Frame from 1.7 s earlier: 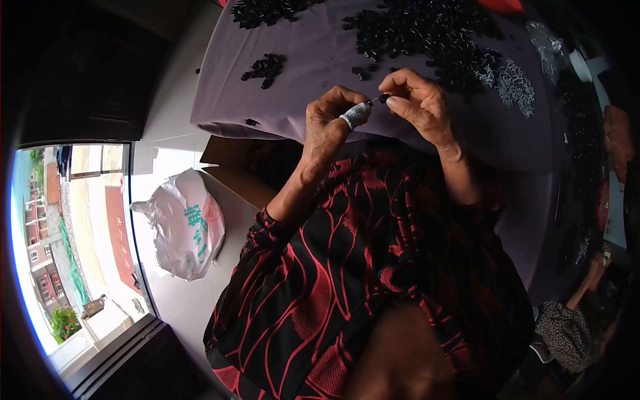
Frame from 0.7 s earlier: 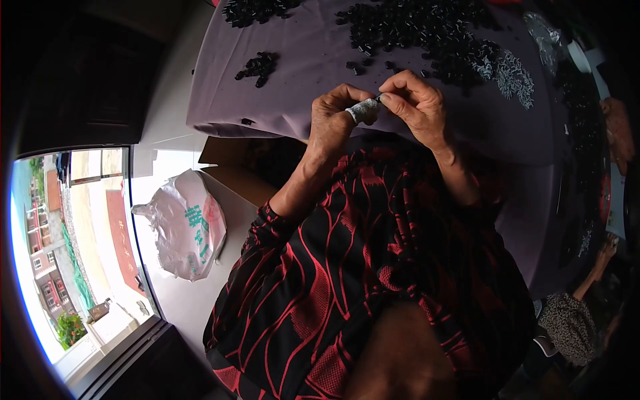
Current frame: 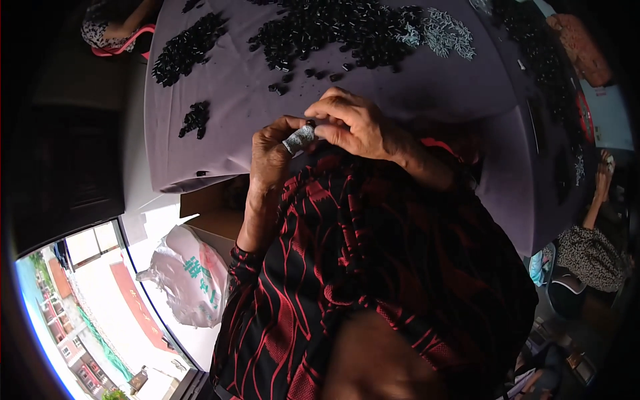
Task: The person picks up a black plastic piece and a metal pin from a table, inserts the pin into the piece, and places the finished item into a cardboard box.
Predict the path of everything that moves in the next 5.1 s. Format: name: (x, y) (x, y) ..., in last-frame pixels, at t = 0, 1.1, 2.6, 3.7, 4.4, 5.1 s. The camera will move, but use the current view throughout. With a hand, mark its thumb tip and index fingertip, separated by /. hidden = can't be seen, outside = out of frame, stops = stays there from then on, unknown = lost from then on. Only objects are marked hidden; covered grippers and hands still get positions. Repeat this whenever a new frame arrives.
small black plastic piece: (309, 124) (289, 107) hidden hidden hidden hidden
small black plastic piece: (312, 123) (290, 106) hidden hidden hidden hidden
left hand: (314, 139)/(317, 133) (296, 118)/(294, 118) (263, 65)/(265, 61) (263, 86)/(263, 82) (272, 74)/(275, 65) (271, 85)/(272, 80)
right hand: (326, 137)/(321, 121) (410, 78)/(413, 72) (436, 52)/(437, 50) (439, 47)/(441, 57) (442, 50)/(444, 43) (455, 53)/(453, 44)

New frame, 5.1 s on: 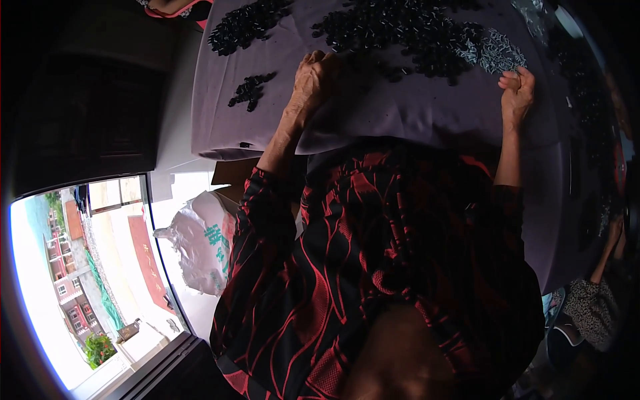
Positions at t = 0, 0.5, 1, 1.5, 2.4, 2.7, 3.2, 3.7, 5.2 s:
small black plastic piece: hidden (350, 56) (378, 86) (400, 95) (421, 110) (420, 109) (414, 107) (409, 112) (347, 126)
small metal pin: hidden hidden (398, 68) (404, 93) (426, 114) (423, 114) (421, 108) (423, 108) (353, 123)
left hand: (341, 76)/(342, 71) (349, 72)/(351, 65) (383, 99)/(383, 94) (404, 109)/(404, 96) (428, 122)/(428, 127) (420, 120)/(427, 123) (415, 113)/(418, 117) (412, 120)/(420, 115) (356, 133)/(354, 130)
right hand: (521, 81)/(520, 73) (514, 76)/(513, 68) (414, 77)/(409, 71) (420, 99)/(416, 96) (436, 124)/(433, 111) (435, 122)/(433, 108) (498, 86)/(500, 73) (439, 113)/(436, 112) (387, 89)/(388, 88)

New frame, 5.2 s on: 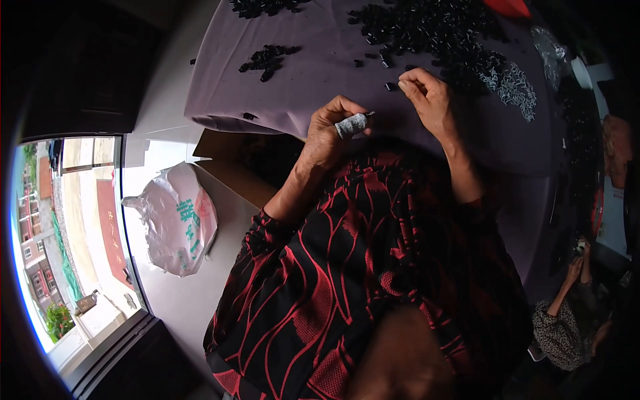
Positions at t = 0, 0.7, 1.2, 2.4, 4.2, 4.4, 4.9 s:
small black plastic piece: (366, 115) (372, 103) (369, 104) (379, 108) hidden hidden hidden
small metal pin: (372, 113) (379, 101) (376, 100) hidden hidden hidden hidden
small black plastic piece: (391, 86) (399, 94) (399, 83) (385, 106) hidden hidden hidden
left hand: (373, 124)/(372, 121) (374, 114)/(375, 111) (372, 114)/(372, 112) (388, 120)/(384, 117) (326, 67)/(333, 56) (339, 66)/(351, 57) (368, 83)/(371, 73)
right hand: (410, 89)/(410, 88) (408, 106)/(406, 94) (404, 92)/(408, 88) (398, 115)/(397, 105) (501, 124)/(504, 122) (526, 130)/(529, 130) (511, 101)/(516, 105)

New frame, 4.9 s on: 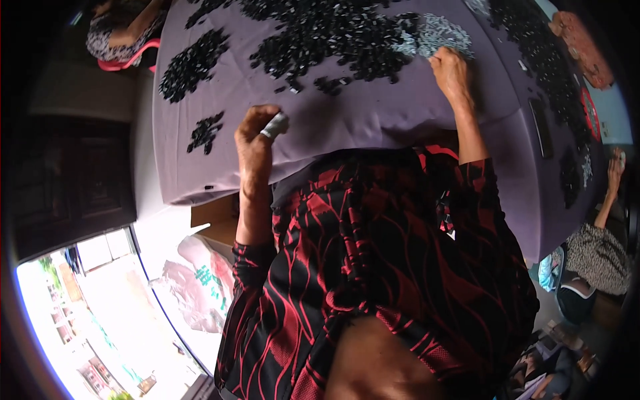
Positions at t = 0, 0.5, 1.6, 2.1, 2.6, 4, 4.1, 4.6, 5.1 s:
small black plastic piece: (283, 113) (302, 124) (315, 140) (294, 136) (281, 134) (308, 132) (313, 132) hidden hidden
small metal pin: hidden hidden (315, 138) (297, 131) (283, 128) hidden hidden hidden hidden
left hand: (285, 129)/(283, 118) (298, 128)/(306, 125) (326, 146)/(322, 147) (301, 144)/(300, 142) (288, 141)/(286, 139) (319, 142)/(317, 138) (321, 144)/(320, 139) (327, 164)/(327, 164) (333, 164)/(330, 163)
right hand: (438, 62)/(445, 64) (422, 70)/(417, 65) (325, 137)/(336, 140) (306, 111)/(314, 107) (310, 99)/(314, 95) (326, 131)/(320, 125) (327, 133)/(321, 128) (330, 170)/(339, 152) (338, 168)/(348, 154)

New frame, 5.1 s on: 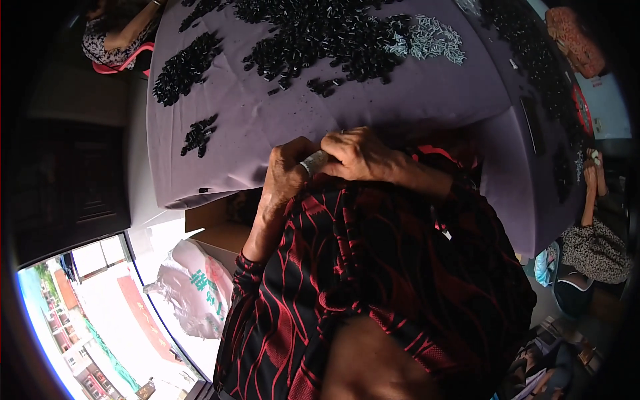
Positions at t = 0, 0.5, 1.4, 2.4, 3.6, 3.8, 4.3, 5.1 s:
small metal pin: hidden hidden (437, 57) (445, 58) (442, 55) (448, 55) (446, 54) (366, 60)
left hand: (327, 167)/(324, 167) (202, 137)/(198, 141) (289, 87)/(291, 71) (269, 75)/(269, 72) (326, 112)/(325, 103) (326, 110)/(323, 104) (257, 94)/(264, 84) (301, 100)/(303, 95)
right hand: (332, 171)/(341, 157) (439, 58)/(441, 58) (447, 62)/(448, 55) (454, 62)/(454, 59) (452, 59)/(452, 56) (458, 59)/(455, 55) (458, 60)/(456, 53) (382, 63)/(376, 55)

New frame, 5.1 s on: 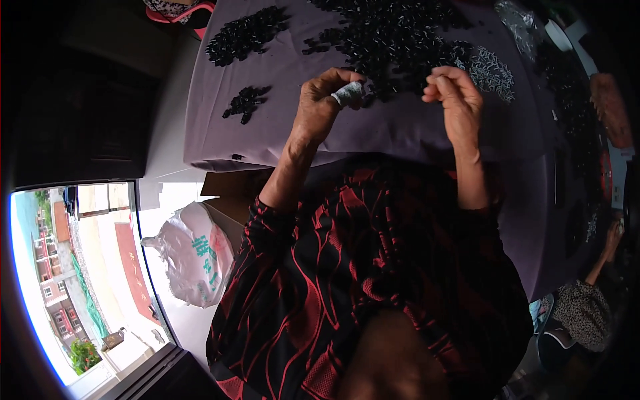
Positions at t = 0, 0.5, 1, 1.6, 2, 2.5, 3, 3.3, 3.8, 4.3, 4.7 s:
small black plastic piece: (361, 83) (382, 110) (375, 129) (334, 145) (320, 130) (345, 136) (344, 141) (353, 146) hidden hidden hidden
small metal pin: (435, 77) (385, 107) (378, 128) (338, 141) (324, 126) hidden hidden hidden hidden hidden hidden
small black plastic piece: hidden hidden (343, 100) (339, 105) (342, 112) (346, 133) (345, 140) (355, 145) hidden hidden hidden
left hand: (366, 94)/(369, 90) (386, 121)/(389, 115) (378, 139)/(379, 133) (341, 154)/(341, 151) (326, 140)/(328, 136) (351, 149)/(349, 146) (353, 152)/(353, 145) (355, 160)/(358, 161) (370, 176)/(367, 173) (296, 117)/(287, 116) (259, 100)/(256, 91)
right hand: (449, 85)/(445, 75) (403, 110)/(399, 107) (390, 128)/(394, 128) (358, 112)/(356, 102) (354, 121)/(355, 117) (360, 138)/(353, 128) (358, 145)/(352, 139) (362, 170)/(369, 149) (361, 182)/(377, 169) (490, 103)/(490, 95) (490, 95)/(493, 98)

